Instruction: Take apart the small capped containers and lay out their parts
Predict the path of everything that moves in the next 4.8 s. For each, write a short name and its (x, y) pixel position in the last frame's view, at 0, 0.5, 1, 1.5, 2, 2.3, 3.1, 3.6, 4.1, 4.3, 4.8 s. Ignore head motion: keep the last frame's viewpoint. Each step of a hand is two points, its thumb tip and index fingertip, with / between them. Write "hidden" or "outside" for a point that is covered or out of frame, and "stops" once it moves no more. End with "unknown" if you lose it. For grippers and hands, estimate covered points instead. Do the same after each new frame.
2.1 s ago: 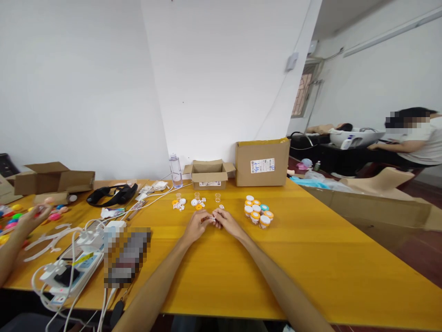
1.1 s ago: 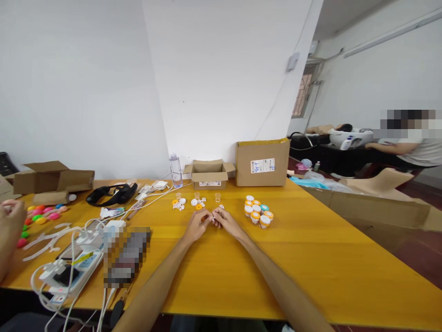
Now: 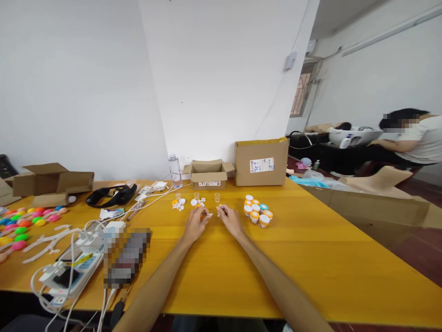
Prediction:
small white plastic insert: (218, 214) (220, 212) (217, 210) (217, 209) (218, 202) stops
right hand: (215, 208)/(217, 214) (221, 210)/(218, 208) (218, 215)/(211, 210) (219, 211)/(212, 211) (220, 205)/(213, 203) (219, 208)/(213, 201) (210, 220)/(209, 221) (210, 218)/(209, 220) (216, 218)/(212, 219) stops

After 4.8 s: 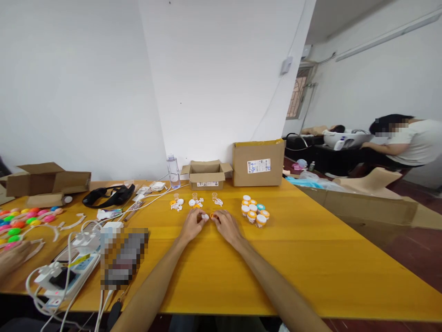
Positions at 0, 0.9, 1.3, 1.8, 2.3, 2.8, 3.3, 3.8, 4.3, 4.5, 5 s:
orange plastic ring: (212, 218) (214, 212) (218, 205) stops

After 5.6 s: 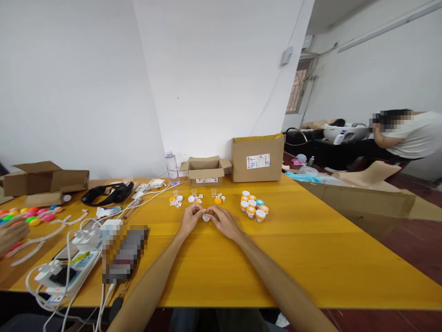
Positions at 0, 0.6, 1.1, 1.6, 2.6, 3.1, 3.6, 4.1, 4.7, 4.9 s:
left hand: (206, 209)/(202, 213) (207, 214)/(206, 215) (208, 219)/(208, 217) (207, 219)/(208, 216) (201, 215)/(202, 214) (203, 218)/(207, 215) (209, 218)/(208, 219) (203, 220)/(205, 219) (204, 216)/(205, 213) (196, 209)/(197, 206)

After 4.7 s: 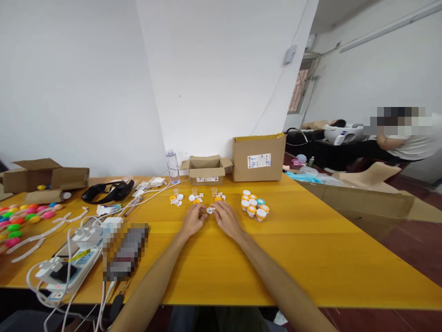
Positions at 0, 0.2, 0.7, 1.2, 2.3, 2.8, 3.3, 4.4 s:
white round cap: (210, 210) (210, 209) (210, 208) (213, 197) stops
white and orange container lid: (247, 193) (247, 193) (247, 193) (247, 193) (245, 192) (248, 194) (248, 197) (221, 210)
left hand: (204, 215)/(205, 211) (196, 208)/(197, 205) (199, 208)/(200, 207) (202, 211)/(202, 210) (216, 223)/(220, 215) (221, 219)/(222, 209) (223, 219)/(225, 211) (218, 225)/(218, 215)
right hand: (213, 210)/(207, 209) (203, 221)/(198, 216) (203, 218)/(201, 209) (207, 205)/(205, 198) (237, 198)/(236, 195) (243, 201)/(240, 200) (244, 203)/(241, 202) (222, 217)/(214, 211)

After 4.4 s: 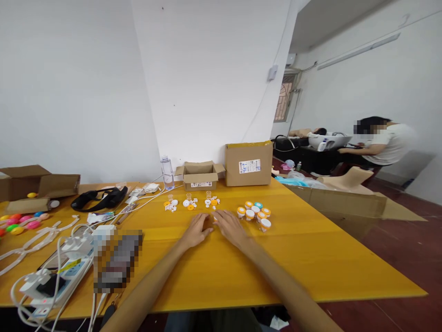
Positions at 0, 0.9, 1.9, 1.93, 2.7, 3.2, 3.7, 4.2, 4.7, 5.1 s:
white and orange container lid: (215, 215) (210, 220) (208, 223) (209, 223) (207, 224) (208, 223) (206, 225) (209, 221) (207, 224) (210, 220)
left hand: (212, 230)/(212, 219) (208, 221)/(208, 219) (204, 214)/(204, 219) (204, 214)/(204, 220) (203, 213)/(200, 226) (205, 214)/(202, 224) (202, 211)/(196, 229) (205, 214)/(204, 220) (203, 211)/(200, 226) (207, 216)/(207, 217)
right hand: (216, 221)/(208, 217) (206, 222)/(208, 221) (203, 228)/(207, 221) (203, 228)/(207, 222) (204, 229)/(206, 224) (204, 228)/(207, 222) (204, 229)/(204, 225) (205, 226)/(207, 220) (204, 228)/(205, 222) (205, 224)/(209, 220)

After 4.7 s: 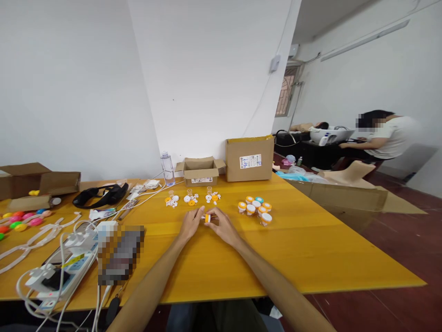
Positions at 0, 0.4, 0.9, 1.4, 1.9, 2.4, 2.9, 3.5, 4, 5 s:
small clear plastic cup: (204, 218) (206, 214) (204, 217) (204, 213) (191, 209) (161, 209) stops
left hand: (204, 206)/(201, 221) (207, 211)/(207, 212) (203, 206)/(199, 222) (202, 206)/(200, 215) (195, 209)/(194, 212) (174, 209)/(176, 208) (183, 206)/(185, 201) (208, 217)/(209, 220) (208, 216)/(208, 219) (203, 212)/(205, 214)

